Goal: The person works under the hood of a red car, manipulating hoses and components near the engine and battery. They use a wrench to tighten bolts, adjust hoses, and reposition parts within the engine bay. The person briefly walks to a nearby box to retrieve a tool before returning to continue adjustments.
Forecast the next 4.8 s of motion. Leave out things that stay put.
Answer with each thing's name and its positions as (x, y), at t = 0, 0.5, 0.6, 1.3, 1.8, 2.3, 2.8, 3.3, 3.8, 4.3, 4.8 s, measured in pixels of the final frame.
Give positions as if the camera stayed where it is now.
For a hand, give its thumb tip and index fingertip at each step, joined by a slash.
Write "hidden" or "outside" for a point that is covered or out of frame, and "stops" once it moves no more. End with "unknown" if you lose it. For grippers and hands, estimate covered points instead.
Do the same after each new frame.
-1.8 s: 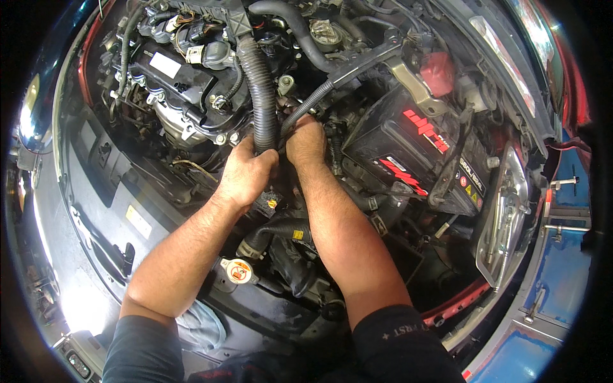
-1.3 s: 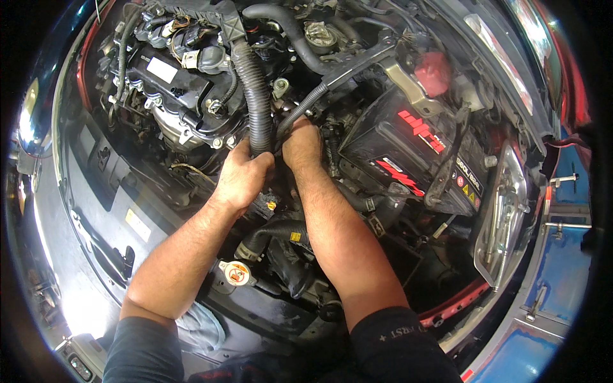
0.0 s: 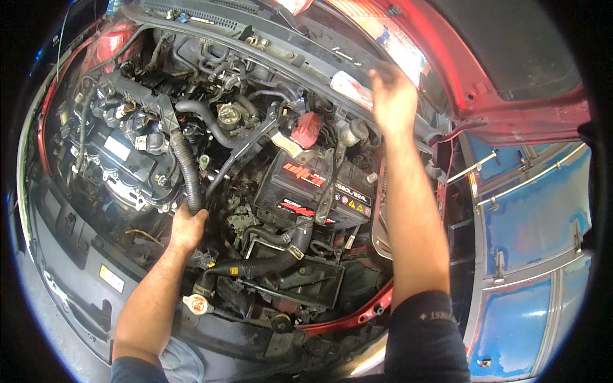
thick black corrugated hose: (189, 169) (189, 168) (189, 168) (176, 170) (166, 168) (166, 170) (165, 169) (167, 168) (171, 168) (168, 168) (163, 166)
left hand: (204, 212)/(200, 209) (206, 212)/(199, 209) (206, 212)/(198, 209) (197, 212)/(194, 212) (179, 209)/(179, 202) (182, 213)/(181, 198) (180, 211)/(181, 199) (182, 214)/(182, 202) (184, 216)/(184, 204) (180, 213)/(182, 202) (174, 211)/(178, 197)
right hand: (370, 76)/(374, 72) (378, 68)/(390, 71) (380, 61)/(391, 68) (213, 201)/(212, 196) (195, 197)/(196, 195) (194, 194)/(198, 194) (196, 194)/(197, 191) (193, 192)/(193, 185) (201, 186)/(194, 187) (201, 192)/(196, 185) (198, 195)/(195, 188)

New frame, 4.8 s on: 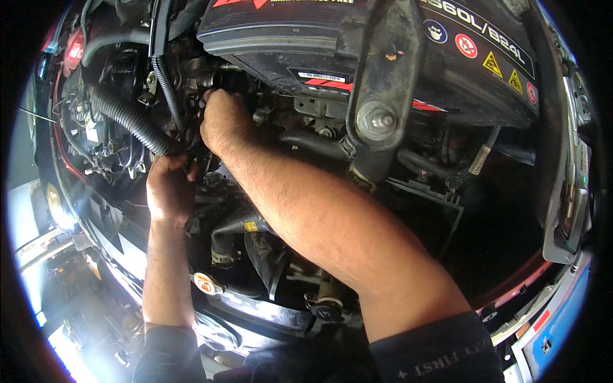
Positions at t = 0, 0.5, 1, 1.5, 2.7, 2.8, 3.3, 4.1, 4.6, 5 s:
thick black corrugated hose: (131, 117) (135, 118) (137, 116) (141, 113) (161, 109) (160, 110) (155, 112) (143, 115) stops
left hand: (171, 156)/(175, 133) (169, 156)/(175, 139) (173, 154)/(178, 144) (181, 154)/(190, 139) (193, 164)/(181, 136) unknown
right hand: (207, 113)/(204, 105) (199, 108)/(207, 112) (202, 108)/(214, 110) (221, 117)/(215, 106) (231, 120)/(220, 100) (231, 119)/(219, 97) (227, 117)/(218, 99) (219, 120)/(216, 103) stops

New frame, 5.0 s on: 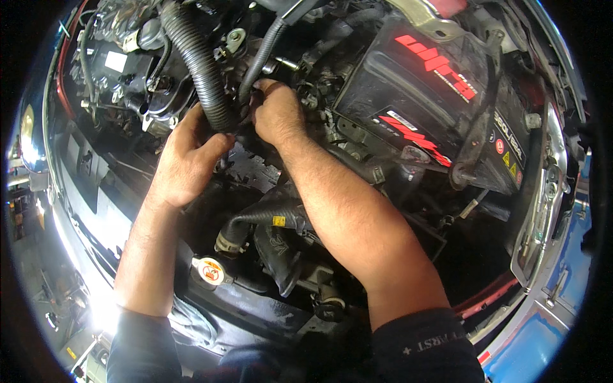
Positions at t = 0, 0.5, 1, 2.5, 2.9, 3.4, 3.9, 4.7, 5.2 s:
chrome ratchet wrench with socket: (542, 220) (542, 220) (542, 220) (561, 182) hidden (271, 157) (263, 141) (277, 104) (236, 119)
thick black corrugated hose: (201, 67) (204, 68) (198, 66) (211, 56) (218, 55) (204, 57) (199, 66) (221, 36) (254, 105)
left hand: (227, 139)/(219, 113) (226, 139)/(221, 110) (225, 137)/(220, 114) (245, 116)/(224, 94) (248, 122)/(226, 100) (233, 111)/(227, 110) (226, 124)/(213, 115) (285, 65)/(303, 56) (265, 64)/(253, 60)
right hand: (255, 103)/(257, 88) (263, 103)/(258, 86) (248, 98)/(254, 87) (550, 189)/(561, 169) unknown

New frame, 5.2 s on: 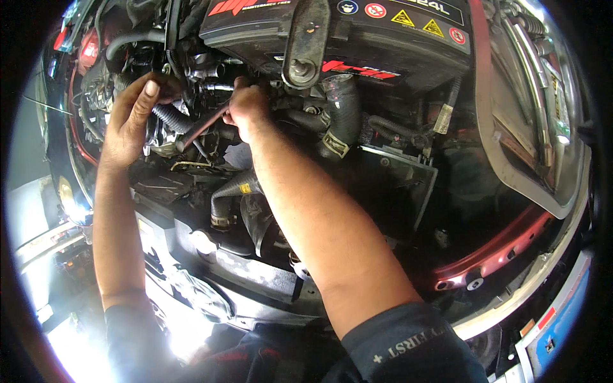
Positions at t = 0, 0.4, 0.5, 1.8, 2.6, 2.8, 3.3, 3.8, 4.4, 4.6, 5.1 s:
chrome ratchet wrench with socket: (209, 122) (218, 139) (215, 130) (224, 118) (226, 117) (223, 119) (222, 117) (209, 107) (221, 134) (217, 127) (218, 125)
thick black corrugated hose: (167, 114) (173, 118) (173, 116) (151, 90) stops
left hand: (165, 86)/(173, 82) (167, 84)/(165, 64) (169, 85)/(164, 62) (213, 132)/(218, 126) (216, 135)/(220, 129) (213, 135)/(220, 130) (213, 130)/(210, 124) (200, 119)/(190, 116) (202, 103)/(205, 86) (188, 99)/(197, 87) (188, 83)/(194, 78)
right hand: (235, 76)/(233, 84) (229, 77)/(243, 80) (237, 78)/(234, 90) (246, 91)/(235, 87) (246, 85)/(230, 86) (246, 87)/(229, 87) (239, 80)/(226, 86) (229, 77)/(224, 95) (254, 74)/(230, 79) (258, 69)/(235, 67) (243, 70)/(231, 72)

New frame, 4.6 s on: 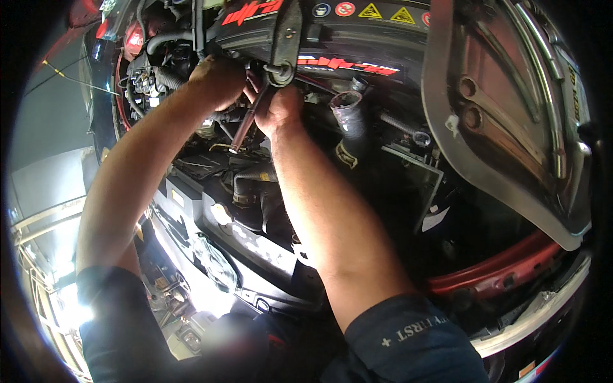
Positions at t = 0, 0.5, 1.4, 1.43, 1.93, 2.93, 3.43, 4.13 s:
chrome ratchet wrench with socket: (249, 115) (251, 113) (250, 131) (249, 131) (261, 133) (285, 136) (283, 128) (265, 134)
left hand: (223, 89)/(233, 78) (225, 75)/(232, 70) (221, 74)/(229, 68) (220, 74)/(228, 68) (220, 75)/(229, 67) (242, 65)/(250, 56) (250, 57)/(252, 51) (258, 151)/(266, 149)
right hand: (288, 64)/(267, 62) (273, 65)/(264, 66) (254, 85)/(253, 85) (254, 85)/(253, 84) (255, 79)/(273, 72) (273, 66)/(292, 70) (272, 66)/(290, 62) (265, 79)/(284, 87)

